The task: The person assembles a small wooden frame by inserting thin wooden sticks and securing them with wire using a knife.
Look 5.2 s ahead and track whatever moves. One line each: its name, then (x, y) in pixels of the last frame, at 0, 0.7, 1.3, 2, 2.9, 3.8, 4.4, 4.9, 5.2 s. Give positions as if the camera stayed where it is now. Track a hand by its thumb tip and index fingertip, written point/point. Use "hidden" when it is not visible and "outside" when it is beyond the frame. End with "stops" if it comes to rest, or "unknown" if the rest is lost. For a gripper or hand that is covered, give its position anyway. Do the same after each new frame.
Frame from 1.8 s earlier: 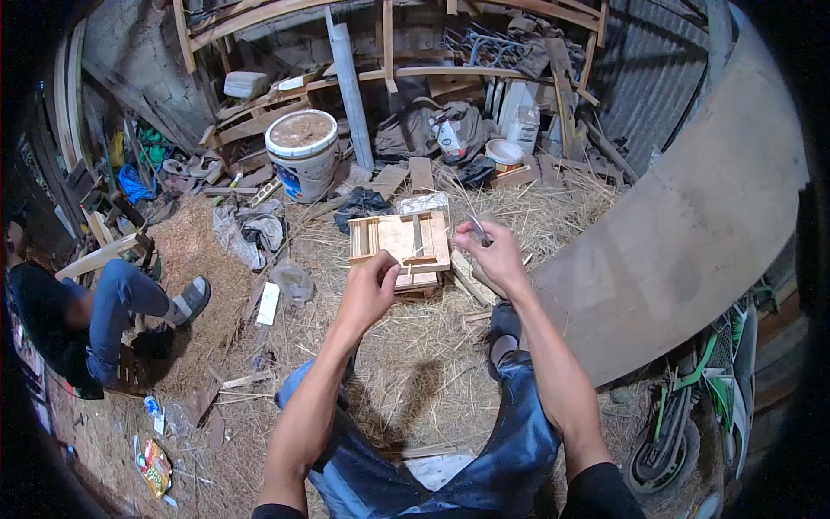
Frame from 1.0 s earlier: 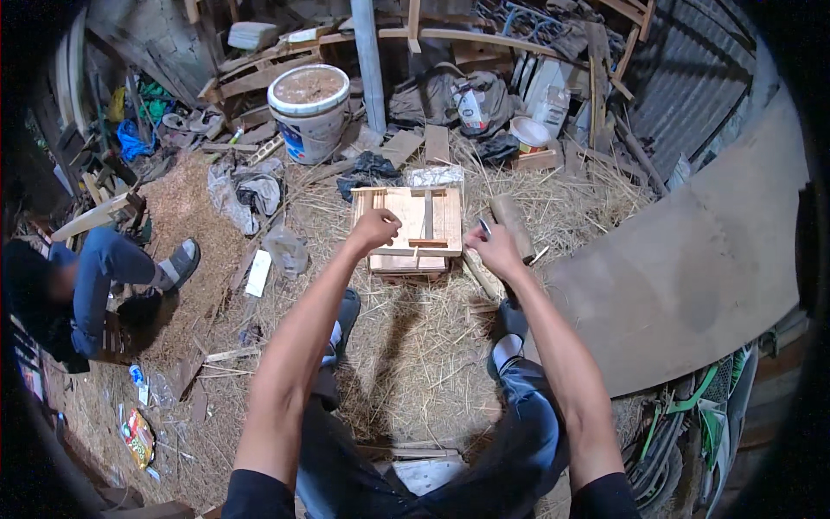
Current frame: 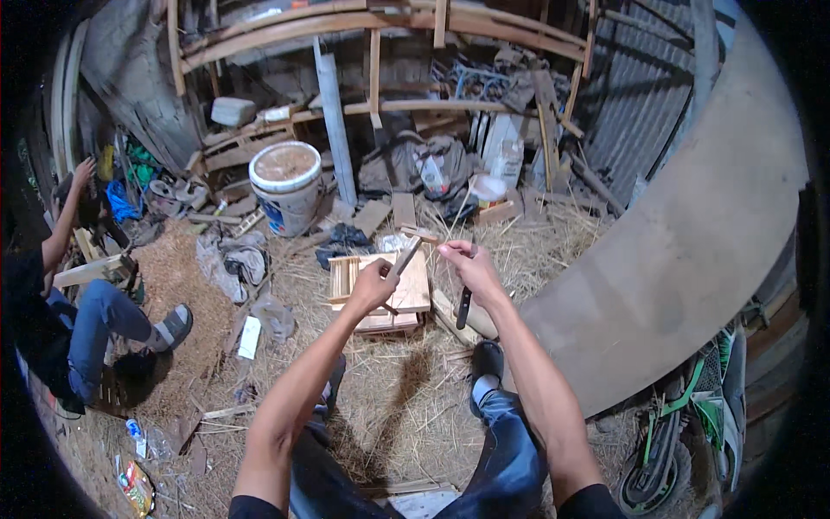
H-shaped wooden frame piece: (402, 265) (367, 273) (396, 302) (356, 288) (403, 299) (346, 274) (348, 273) (325, 267) (324, 267)
black-handled knife: (466, 296) (453, 321) (452, 333) (432, 334) (452, 317) (428, 329) hidden hidden hidden
thin wooden stick: (456, 218) (431, 216) (434, 231) (413, 234) (410, 228) (464, 275) (464, 288) (451, 299) (444, 284)
left hand: (396, 276)/(391, 271) (365, 290)/(362, 266) (396, 283)/(396, 275) (346, 269)/(357, 276) (396, 296)/(399, 301) (376, 289)/(378, 279) (375, 285)/(375, 276) stops
right hand: (444, 247)/(443, 250) (419, 271)/(417, 271) (425, 281)/(421, 280) (407, 290)/(404, 292) (415, 280)/(416, 278) (411, 288)/(409, 281) (408, 291)/(405, 282) (400, 288)/(402, 280) (396, 284)/(398, 278)

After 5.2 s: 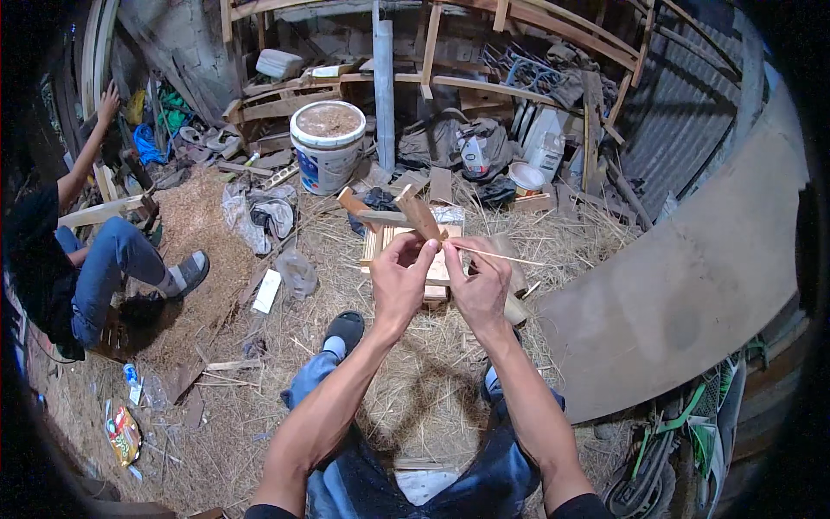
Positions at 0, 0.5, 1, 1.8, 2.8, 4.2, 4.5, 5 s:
H-shaped wooden frame piece: (386, 217) (430, 311) (439, 284) (430, 307) (450, 219) (440, 236) (447, 257) (452, 274)
black-handled knife: hidden hidden (484, 318) hidden (491, 283) (493, 316) (535, 289) (495, 309)
thin wooden stick: (498, 256) (490, 236) (493, 236) (417, 214) (521, 170) (517, 198) (544, 198) (489, 230)
left hand: (434, 244)/(429, 241) (440, 275)/(428, 249) (460, 287)/(447, 258) (437, 252)/(414, 250) (424, 271)/(432, 264) (406, 285)/(404, 266) (405, 294)/(415, 289) (474, 273)/(464, 243)
right hand: (450, 249)/(453, 242) (458, 264)/(461, 266) (459, 263)/(457, 268) (440, 281)/(442, 275) (505, 218)/(498, 209) (492, 243)/(485, 254) (537, 214)/(523, 219) (477, 244)/(470, 248)

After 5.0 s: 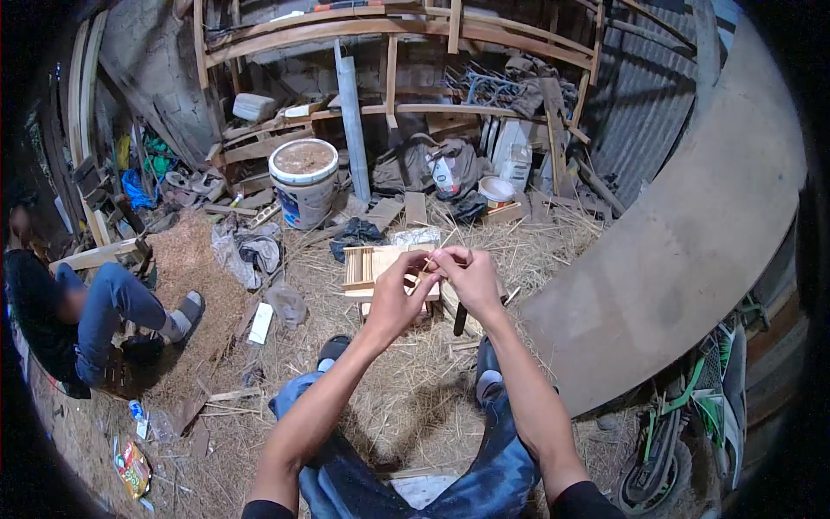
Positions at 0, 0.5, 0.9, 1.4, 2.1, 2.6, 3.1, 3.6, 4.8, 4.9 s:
H-shaped wooden frame piece: (418, 283) (406, 302) (407, 307) (397, 318) (406, 310) (380, 326) (371, 322) stops
black-handled knife: (462, 311) (470, 306) (468, 298) (440, 271) (425, 274) (434, 264) (454, 256) (452, 261) (465, 284) (433, 270)
thin wooden stick: (447, 240) (441, 257) (458, 249) (439, 235) (455, 250) (462, 249) (462, 247) (457, 246) (457, 257) (453, 253)
left hand: (437, 280)/(425, 254) (422, 288)/(414, 282) (421, 288)/(420, 290) (415, 280)/(416, 280) (416, 290)/(414, 284) (417, 296)/(421, 282) (428, 284)/(428, 279) (410, 287)/(408, 283) (420, 285)/(415, 284) (419, 286)/(414, 285)
right hand: (437, 254)/(433, 259) (440, 253)/(440, 255) (462, 256)/(454, 251) (440, 272)/(429, 268) (428, 276)/(428, 280) (439, 265)/(437, 269) (456, 254)/(453, 257) (450, 259)/(445, 257) (447, 261)/(443, 265) (440, 266)/(437, 273)

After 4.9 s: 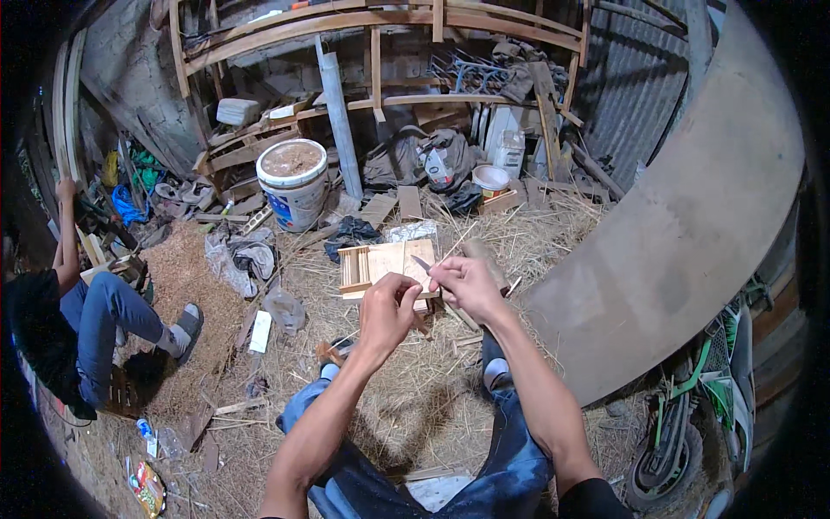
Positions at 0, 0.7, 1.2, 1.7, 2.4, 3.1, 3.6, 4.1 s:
black-handled knife: (431, 270) (488, 278) (476, 283) (504, 292) (506, 293) (427, 265) (508, 288) (476, 267)
right hand: (438, 266)/(435, 272) (466, 247)/(461, 250) (453, 255)/(450, 258) (484, 232)/(478, 232) (486, 236)/(477, 234) (433, 268)/(428, 274) (484, 235)/(475, 234) (461, 242)/(456, 250)

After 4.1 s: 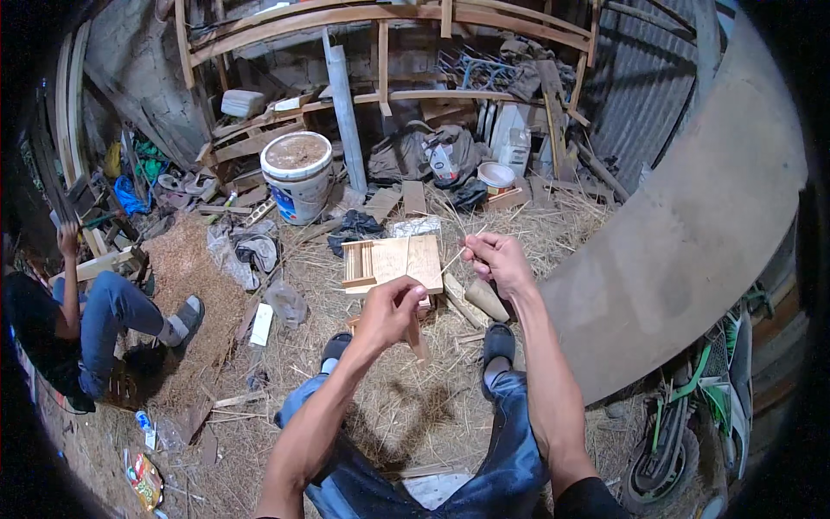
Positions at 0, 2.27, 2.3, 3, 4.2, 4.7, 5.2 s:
H-shaped wooden frame piece: (386, 330) (398, 266) (399, 266) (379, 267) (416, 285) (416, 286) (396, 272)
black-handled knife: (482, 265) (472, 263) (472, 262) (471, 299) (461, 307) hidden hidden
thin wooden stick: (462, 252) (462, 252) (464, 252) (490, 232) (489, 239) (489, 245) (444, 271)
left hand: (423, 291)/(422, 296) (397, 262)/(398, 254) (397, 261)/(397, 252) (366, 246)/(368, 239) (417, 280)/(417, 268) (418, 280)/(418, 268) (414, 275)/(406, 258)
right hand: (468, 239)/(462, 247) (443, 265)/(436, 266) (447, 264)/(441, 263) (461, 247)/(450, 246) (447, 254)/(443, 259) (446, 259)/(443, 259) (426, 273)/(429, 263)

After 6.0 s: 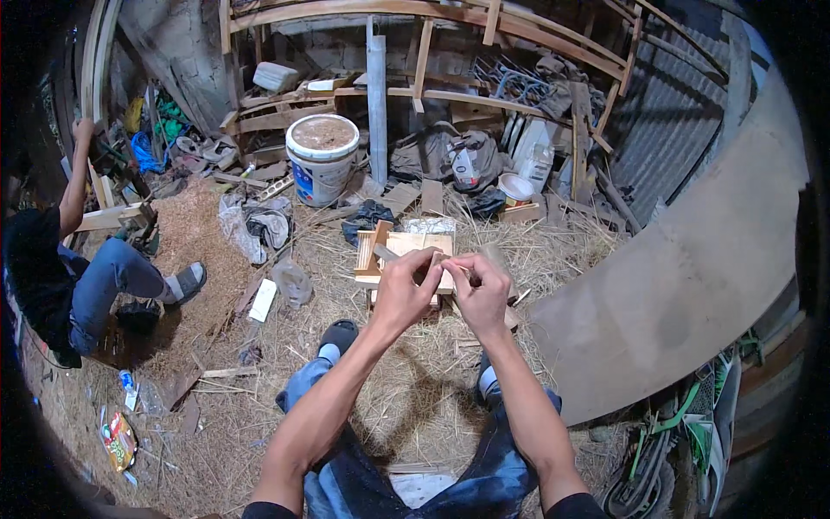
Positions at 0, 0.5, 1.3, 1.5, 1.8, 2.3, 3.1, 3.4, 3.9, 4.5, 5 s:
H-shaped wooden frame piece: (392, 257) (384, 245) (444, 259) (443, 263) (446, 261) (446, 267) (444, 267) (444, 267) (451, 272) (407, 275) (416, 277)
black-handled knife: hidden (462, 277) (472, 308) (475, 298) (478, 293) (481, 287) (492, 271) (491, 272) (491, 268) (485, 245) (438, 239)
thin wooden stick: (451, 263) (443, 260) (464, 278) (464, 281) (468, 283) (469, 292) (472, 295) (472, 295) (472, 281) hidden hidden
left hand: (440, 266)/(436, 251) (436, 269)/(435, 253) (462, 311)/(464, 286) (473, 327)/(465, 283) (482, 327)/(469, 282) (483, 323)/(478, 293) (483, 324)/(482, 296) (482, 325)/(481, 299) (478, 315)/(476, 290) (403, 243)/(413, 243) (414, 251)/(418, 250)
right hand: (452, 265)/(457, 264) (451, 263)/(454, 265) (470, 252)/(465, 257) (468, 253)/(464, 258) (471, 251)/(466, 257) (470, 251)/(467, 256) (472, 249)/(469, 257) (470, 249)/(467, 256) (472, 245)/(463, 256) (489, 261)/(472, 263) (466, 265)/(461, 278)

